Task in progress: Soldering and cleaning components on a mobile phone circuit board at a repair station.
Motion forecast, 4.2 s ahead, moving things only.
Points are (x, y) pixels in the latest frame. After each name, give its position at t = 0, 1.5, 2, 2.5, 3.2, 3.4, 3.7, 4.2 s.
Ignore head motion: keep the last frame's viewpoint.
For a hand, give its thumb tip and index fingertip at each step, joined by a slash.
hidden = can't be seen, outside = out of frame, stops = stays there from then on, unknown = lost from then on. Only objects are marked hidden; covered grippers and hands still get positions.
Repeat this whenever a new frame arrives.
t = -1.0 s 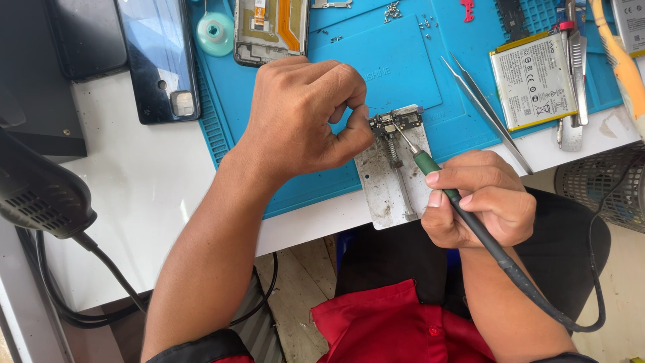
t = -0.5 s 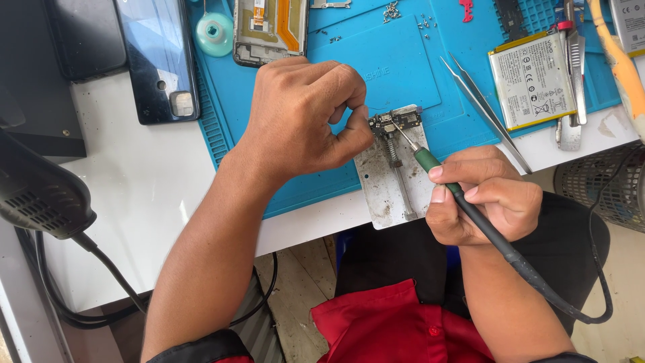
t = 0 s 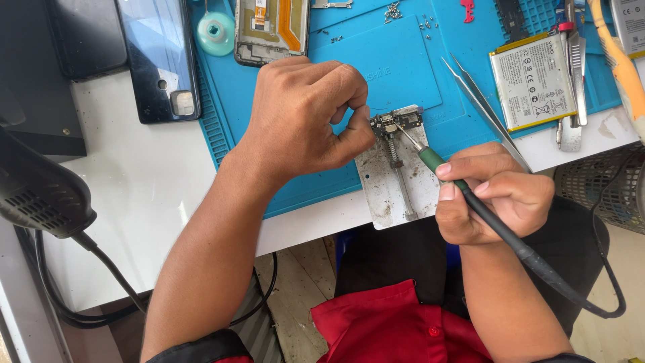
soldering iron with green and black handle: (481, 208) (515, 169) (513, 183) (513, 181) (511, 174) (512, 170) (512, 168) (516, 166)
left hand: (355, 109)/(350, 109) (353, 108)/(348, 109) (352, 109)/(349, 109) (353, 109)/(348, 109) (354, 109)/(349, 109) (354, 109)/(349, 109) (353, 108)/(348, 110) (354, 124)/(352, 121)
right hand: (452, 182)/(490, 187) (481, 142)/(515, 138) (475, 157)/(517, 150) (475, 154)/(516, 148) (472, 149)/(510, 141) (474, 145)/(509, 137) (476, 141)/(509, 135) (480, 139)/(512, 135)

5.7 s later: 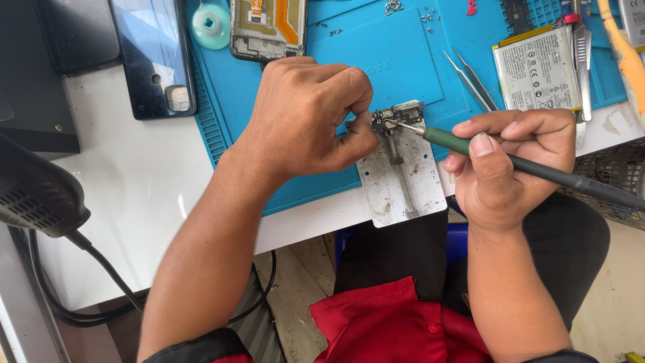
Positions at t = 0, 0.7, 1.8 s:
right hand: (481, 136)/(513, 130) (478, 140)/(518, 125) (472, 146)/(512, 127)

